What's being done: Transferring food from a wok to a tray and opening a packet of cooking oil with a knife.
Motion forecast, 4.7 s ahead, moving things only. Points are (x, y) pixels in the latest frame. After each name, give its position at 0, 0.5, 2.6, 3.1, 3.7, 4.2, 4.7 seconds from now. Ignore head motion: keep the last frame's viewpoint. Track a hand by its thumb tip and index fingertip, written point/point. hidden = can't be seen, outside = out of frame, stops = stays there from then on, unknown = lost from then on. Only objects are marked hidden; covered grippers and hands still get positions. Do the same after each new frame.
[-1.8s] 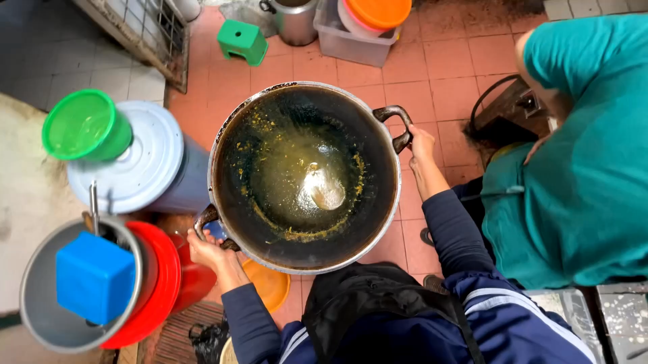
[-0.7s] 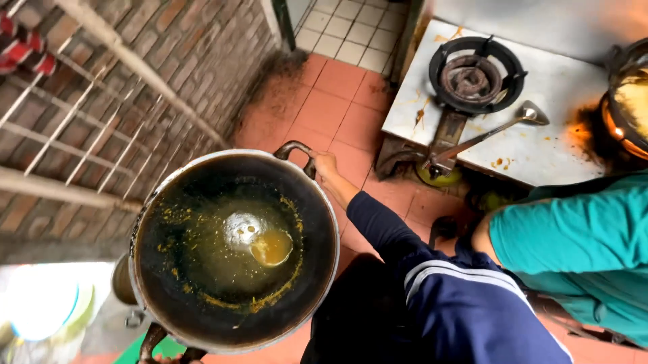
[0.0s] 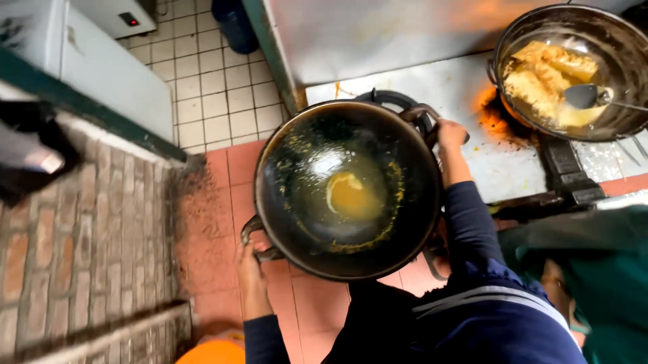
large black two-handled wok: (348, 190) (392, 121) hidden hidden hidden hidden hidden
left hand: (251, 241)/(252, 239) (290, 138)/(298, 144) unknown
right hand: (441, 117)/(441, 123) (494, 89)/(491, 96) outside outside outside outside outside

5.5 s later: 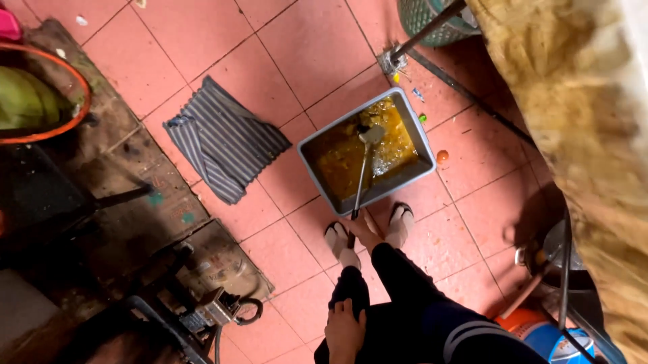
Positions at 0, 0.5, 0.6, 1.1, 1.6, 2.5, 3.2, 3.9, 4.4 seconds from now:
gray rectangular plastic tray of yellow curry: (367, 152) (367, 152) (367, 152) (357, 141) (360, 151) (407, 330) outside outside outside
long metal spatula with dark wooden grip: (363, 172) (408, 159) (422, 153) (400, 126) (401, 138) outside outside outside outside
left hand: (364, 308)/(349, 302) (361, 293)/(347, 288) (358, 284)/(346, 279) (325, 180)/(313, 174) (325, 184)/(319, 175) (351, 294)/(356, 276) outside outside outside
right hand: (342, 219)/(355, 207) (449, 195)/(447, 181) (471, 172)/(471, 167) (425, 130)/(426, 120) (420, 127)/(421, 130) outside outside outside outside

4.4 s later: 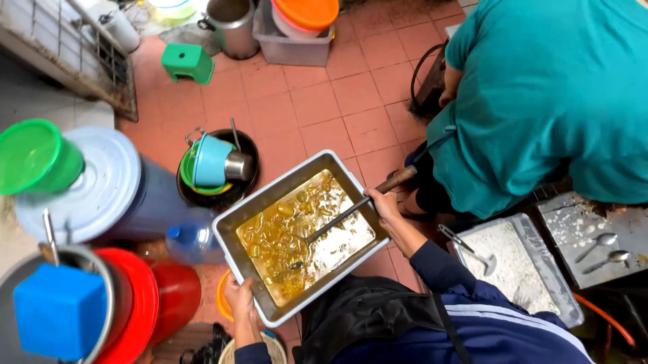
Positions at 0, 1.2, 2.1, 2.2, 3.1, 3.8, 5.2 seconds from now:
gray rectangular plastic tray of yellow curry: (302, 237) outside outside outside outside outside outside
long metal spatula with dark wooden grip: (349, 212) (394, 9) (446, 19) (446, 21) (448, 15) outside outside
left hand: (250, 277)/(245, 270) outside outside outside outside outside outside
right hand: (367, 189)/(368, 195) (419, 6)/(415, 12) (463, 30)/(458, 34) (460, 32)/(455, 37) (453, 29)/(454, 35) outside outside

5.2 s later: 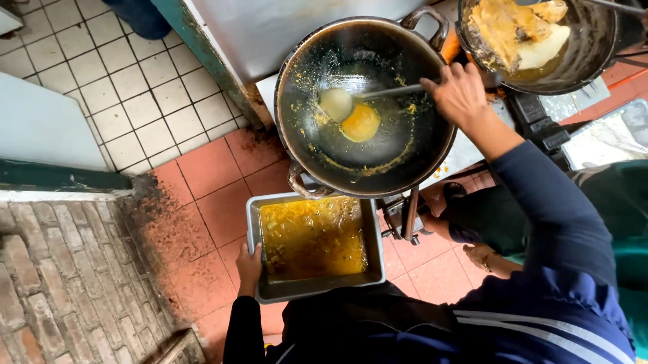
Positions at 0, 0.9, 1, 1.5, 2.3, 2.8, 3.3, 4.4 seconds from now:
long metal spatula with dark wooden grip: (397, 92) (371, 119) (371, 117) (396, 167) (372, 305) (384, 301) (446, 228) (472, 106)
right hand: (444, 89)/(429, 78) (405, 150)/(402, 133) (404, 148)/(402, 130) (441, 213)/(439, 193) (418, 353)/(415, 331) (420, 339)/(424, 349) (489, 261)/(505, 259) (488, 105)/(499, 110)

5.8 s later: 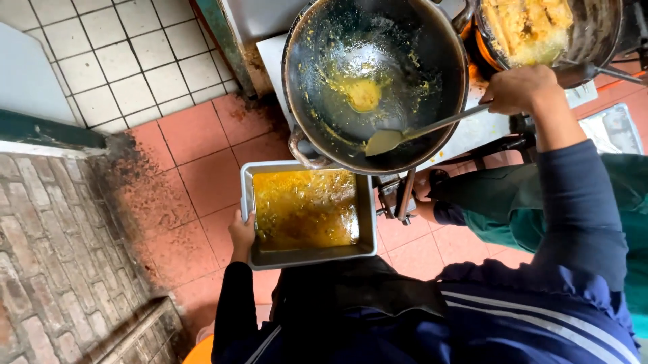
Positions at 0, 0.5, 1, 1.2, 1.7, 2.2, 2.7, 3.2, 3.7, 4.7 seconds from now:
long metal spatula with dark wooden grip: (451, 120) (425, 135) (379, 135) (370, 85) (442, 143) (376, 91) (388, 96) (392, 206) (357, 264) (399, 169)
right hand: (496, 113)/(490, 108) (463, 143)/(456, 135) (412, 152)/(412, 142) (395, 124)/(396, 112) (465, 159)/(464, 151) (402, 130)/(400, 116) (411, 133)/(411, 119) (428, 253)/(427, 236) (395, 301)/(391, 286) (443, 206)/(446, 193)

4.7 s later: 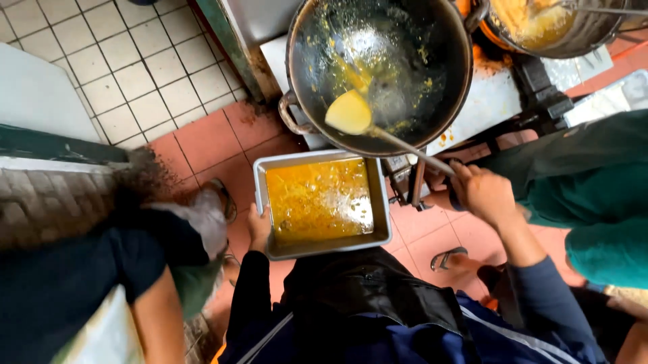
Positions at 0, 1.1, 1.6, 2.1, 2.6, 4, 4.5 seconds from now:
long metal spatula with dark wooden grip: (407, 148) (377, 58) (378, 190) (394, 222) (406, 164) (388, 72) (396, 232)
right hand: (454, 180)/(456, 167) (407, 97)/(402, 81) (430, 214)/(418, 198) (427, 236)/(414, 229) (456, 191)/(445, 173) (420, 112)/(415, 93) (427, 243)/(416, 239)

